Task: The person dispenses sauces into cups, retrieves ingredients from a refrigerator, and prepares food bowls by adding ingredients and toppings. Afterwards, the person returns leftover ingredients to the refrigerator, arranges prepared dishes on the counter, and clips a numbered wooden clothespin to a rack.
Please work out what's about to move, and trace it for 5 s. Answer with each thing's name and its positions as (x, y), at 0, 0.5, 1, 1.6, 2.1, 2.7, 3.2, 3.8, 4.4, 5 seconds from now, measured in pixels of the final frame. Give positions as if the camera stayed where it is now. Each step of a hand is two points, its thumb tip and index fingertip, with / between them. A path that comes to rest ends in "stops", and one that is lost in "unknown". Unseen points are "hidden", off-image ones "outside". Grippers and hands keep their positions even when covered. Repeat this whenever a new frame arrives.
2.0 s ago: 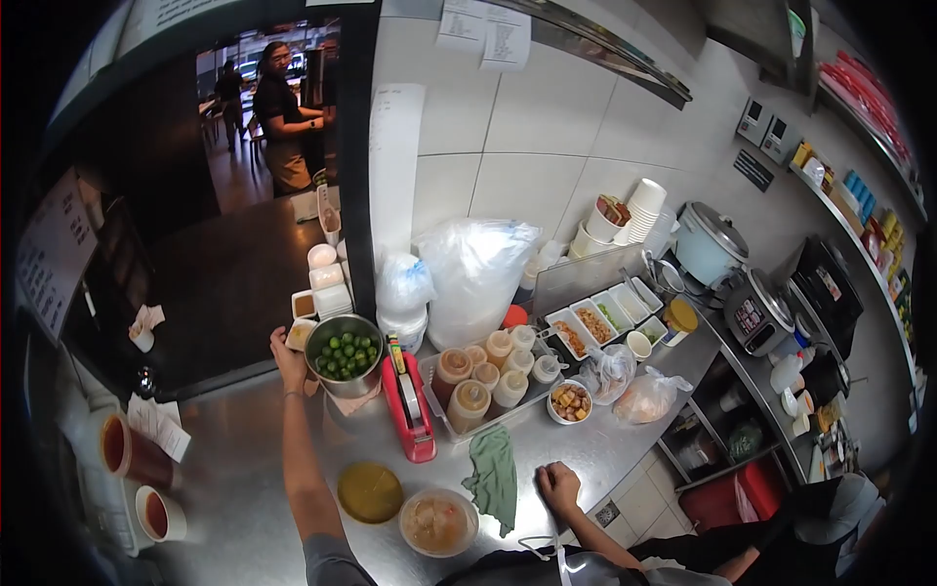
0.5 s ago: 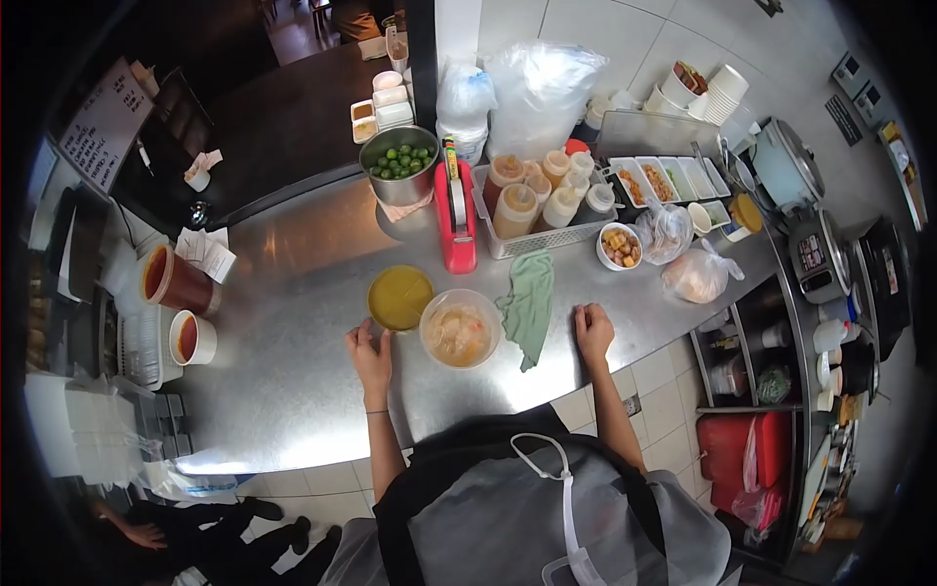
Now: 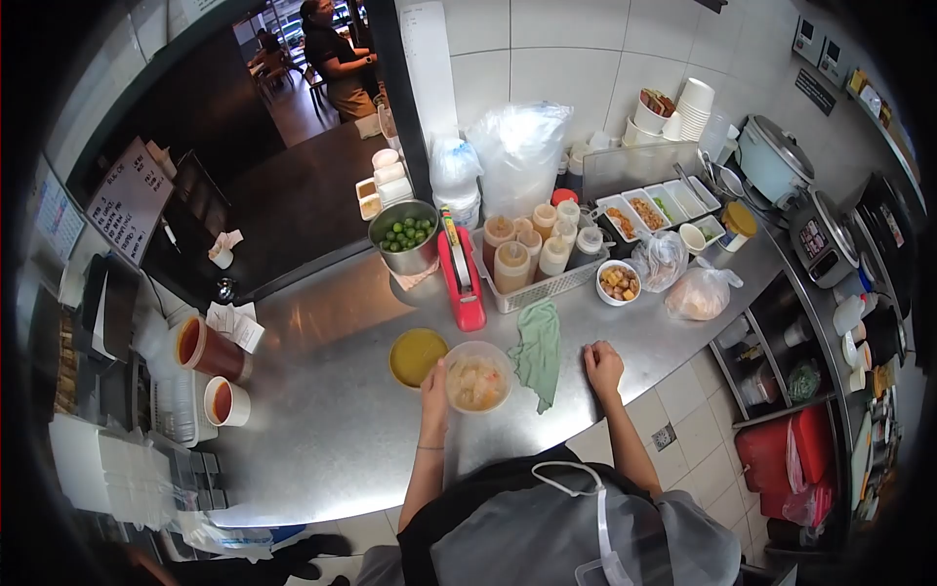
clear round plastic tub of food: (476, 378) (502, 384) (582, 352) (585, 306) stops
metal tongs: hidden (693, 186) (693, 186) (693, 186) (682, 174) (725, 193) (602, 275) (599, 273) (639, 262) (633, 260)
left hand: (441, 358)/(446, 351) (477, 361)/(481, 348) (560, 327)/(565, 316) (569, 301)/(558, 291) (540, 359)/(515, 355) (530, 351)/(511, 342) (511, 384)/(495, 374) (509, 377)/(494, 366) (517, 367)/(504, 358) (529, 350)/(517, 341)
right hand: (589, 343)/(594, 351) (588, 345)/(594, 351) (598, 345)/(600, 350) (721, 223)/(718, 220) (681, 178)/(682, 168) (734, 190)/(737, 186) (602, 272)/(607, 265) (598, 269)/(604, 257) (640, 257)/(645, 251) (621, 274)/(625, 257)

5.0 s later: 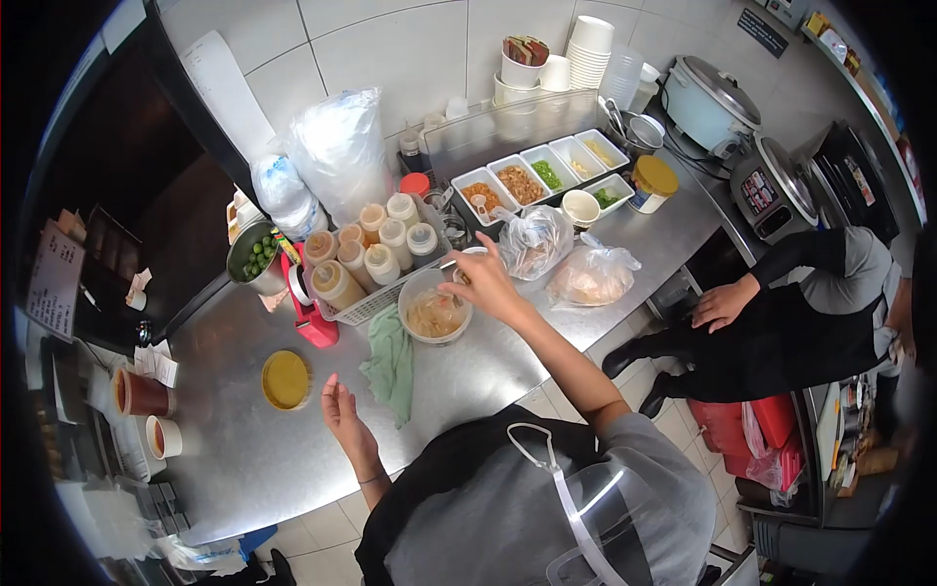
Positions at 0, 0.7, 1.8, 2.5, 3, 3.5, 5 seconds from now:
metal tongs: (461, 262) (465, 232) (522, 272) (456, 242) (359, 323) (327, 436) outside
left hand: (340, 384)/(334, 372) (345, 384)/(339, 369) (359, 327)/(355, 314) (411, 317)/(407, 293) (332, 400)/(322, 399) outside outside
right hand: (442, 284)/(447, 262) (445, 263)/(463, 249) (507, 248)/(519, 243) (488, 244)/(496, 232) (380, 273)/(387, 251) (325, 390)/(318, 368) (370, 577)/(382, 567)

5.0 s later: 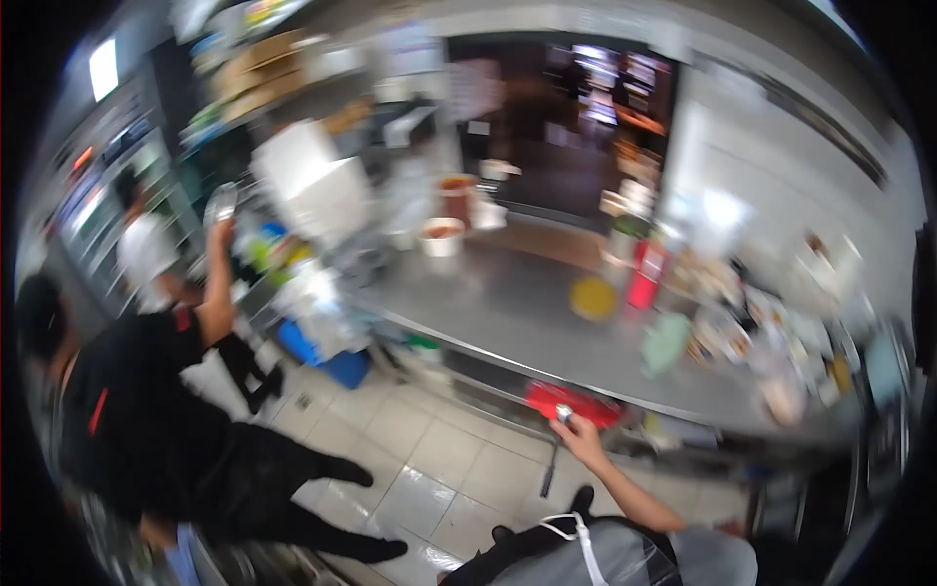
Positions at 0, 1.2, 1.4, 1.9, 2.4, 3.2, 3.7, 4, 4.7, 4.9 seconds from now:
clear round plastic tub of food: (707, 337) (707, 337) (707, 337) (707, 337) (707, 337) (707, 337) (696, 347) (700, 378) stops
round mustard-yellow lid: (591, 299) (591, 299) (591, 299) (591, 299) (594, 298) (718, 319) (712, 323) (712, 356) stops
metal tongs: (564, 415) (861, 321) (859, 317) (824, 316) stops
left hand: (460, 559)/(454, 556) (662, 363)/(660, 357) (659, 370)/(656, 370) (671, 363)/(666, 360) (594, 301)/(582, 305) (703, 332)/(713, 321) (711, 349)/(696, 311) (707, 388)/(697, 344) stops
right hand: (552, 421)/(562, 428) (866, 325)/(868, 328) (860, 312)/(863, 316) (821, 312)/(833, 313) (804, 312)/(798, 310) (733, 341)/(728, 341) (705, 325)/(712, 303) (717, 351)/(724, 329) (711, 384)/(713, 339) (706, 374)/(715, 335)

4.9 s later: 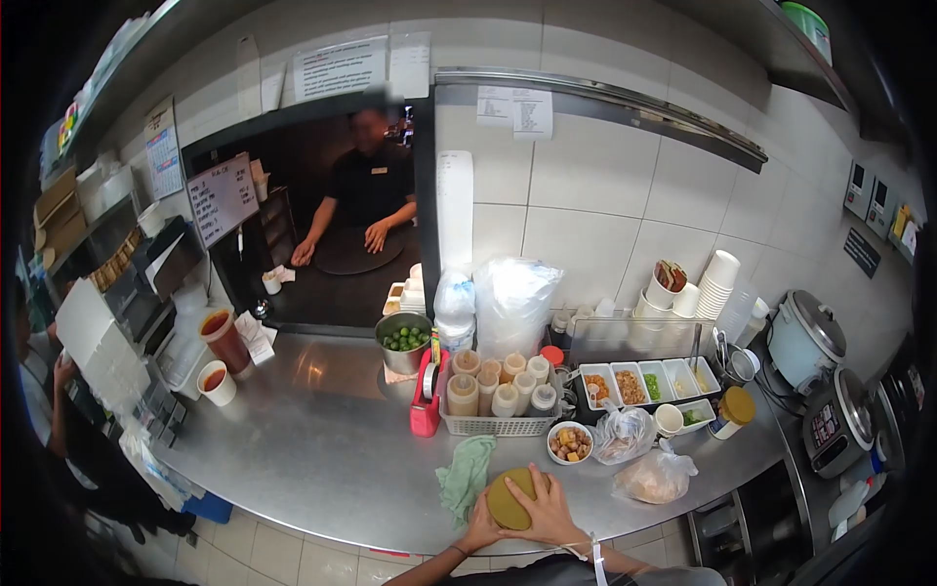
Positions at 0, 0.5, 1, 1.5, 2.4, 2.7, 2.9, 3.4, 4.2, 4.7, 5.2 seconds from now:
clear round plastic tub of food: (511, 513) (506, 486) (507, 486) (514, 493) (718, 478) (710, 452) (709, 446) stops
round mustard-yellow lid: (514, 498) (513, 473) (514, 473) (525, 478) (735, 460) (725, 437) stops
green cleaning cloth: (464, 475) (464, 475) (464, 475) (464, 475) (464, 475) (464, 475) (464, 475) (464, 475) (470, 462) (414, 466) (398, 463)
white paper bowl of fried cubes: (570, 442) (570, 442) (570, 442) (570, 442) (570, 442) (570, 442) (570, 442) (570, 442) (570, 442) (561, 454) (474, 479)
left hand: (520, 526)/(494, 481) (518, 508)/(495, 469) (517, 509)/(495, 468) (508, 498)/(498, 479) (515, 502)/(516, 497) (516, 500)/(516, 496) (514, 500)/(514, 495) (514, 499)/(511, 495) (462, 492)/(464, 480) (395, 494)/(396, 481) (381, 487)/(379, 475)
right hand: (501, 530)/(505, 482) (498, 505)/(510, 457) (500, 505)/(514, 457) (526, 510)/(551, 480) (719, 473)/(746, 466) (713, 456)/(734, 443) (713, 456)/(731, 437) (707, 462)/(730, 454) (591, 461)/(591, 460) (577, 457)/(573, 465) (512, 483)/(509, 471)

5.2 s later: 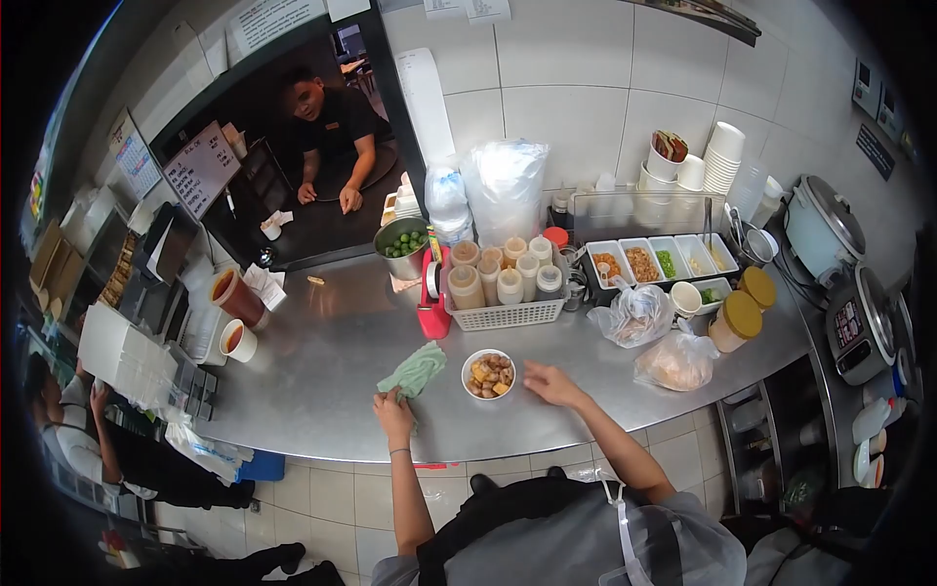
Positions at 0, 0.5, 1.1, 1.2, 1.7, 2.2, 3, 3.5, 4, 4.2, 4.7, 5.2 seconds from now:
green cleaning cloth: (414, 371) (406, 391) stops
white paper bowl of fried cubes: (489, 375) (488, 375) (426, 370) (402, 357) (346, 279) (346, 240) (351, 236) (352, 235) (352, 234) (353, 236) (373, 312) (554, 355)
left hand: (401, 399)/(398, 386) (464, 376)/(466, 371) (403, 370)/(408, 364) (380, 360)/(386, 357) (330, 283)/(334, 284) (337, 241)/(338, 246) (348, 237)/(352, 234) (348, 238)/(351, 236) (349, 240)/(352, 236) (349, 239)/(351, 235) (355, 316)/(368, 304) (536, 352)/(549, 345)
right hand: (527, 375)/(524, 362) (590, 348)/(591, 335) (551, 382)/(551, 372) (543, 384)/(544, 373) (529, 388)/(530, 378) (523, 383)/(527, 374) (529, 380)/(532, 373) (530, 381)/(533, 373) (531, 381)/(534, 374) (533, 381)/(536, 374) (534, 384)/(540, 378) (587, 385)/(595, 378)

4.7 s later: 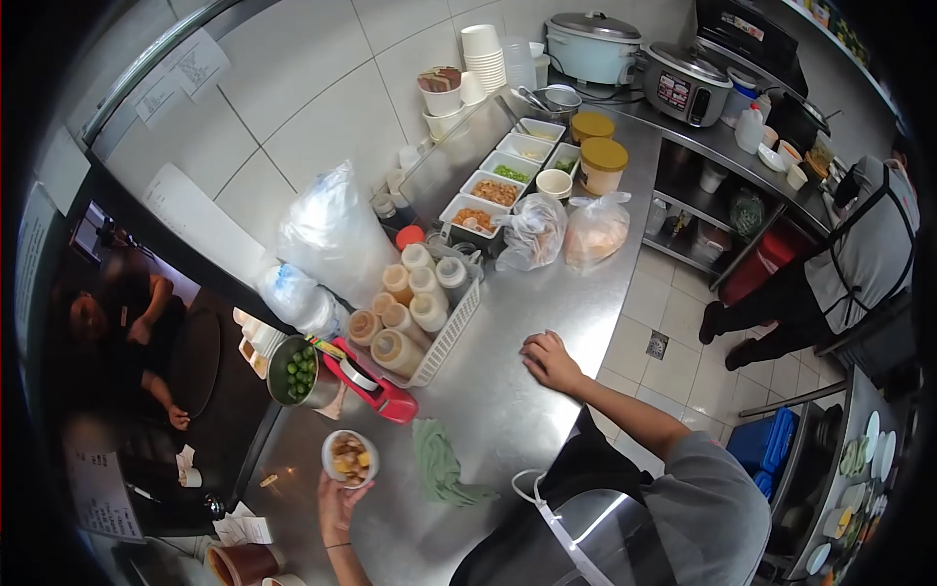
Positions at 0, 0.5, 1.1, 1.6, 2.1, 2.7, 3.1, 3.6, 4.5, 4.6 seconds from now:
green cleaning cloth: (441, 466) (441, 466) (441, 466) (490, 452) (452, 427) stops
white paper bowl of fried cubes: (350, 457) (518, 323) (507, 270) (507, 270) (507, 270) hidden hidden hidden hidden hidden
knotted plastic bag of pinkish food: (596, 231) (596, 231) (592, 234) (599, 252) (525, 397) outside outside outside hidden hidden
left hand: (341, 477)/(336, 455) (504, 337)/(503, 321) (477, 381)/(447, 364) (474, 420)/(480, 428) (453, 484)/(426, 461) outside outside outside unknown
right hand: (527, 360)/(526, 350) (563, 315)/(562, 304) (595, 210)/(592, 199) (605, 217)/(601, 210) (528, 350)/(543, 342) (459, 583)/outside outside outside unknown

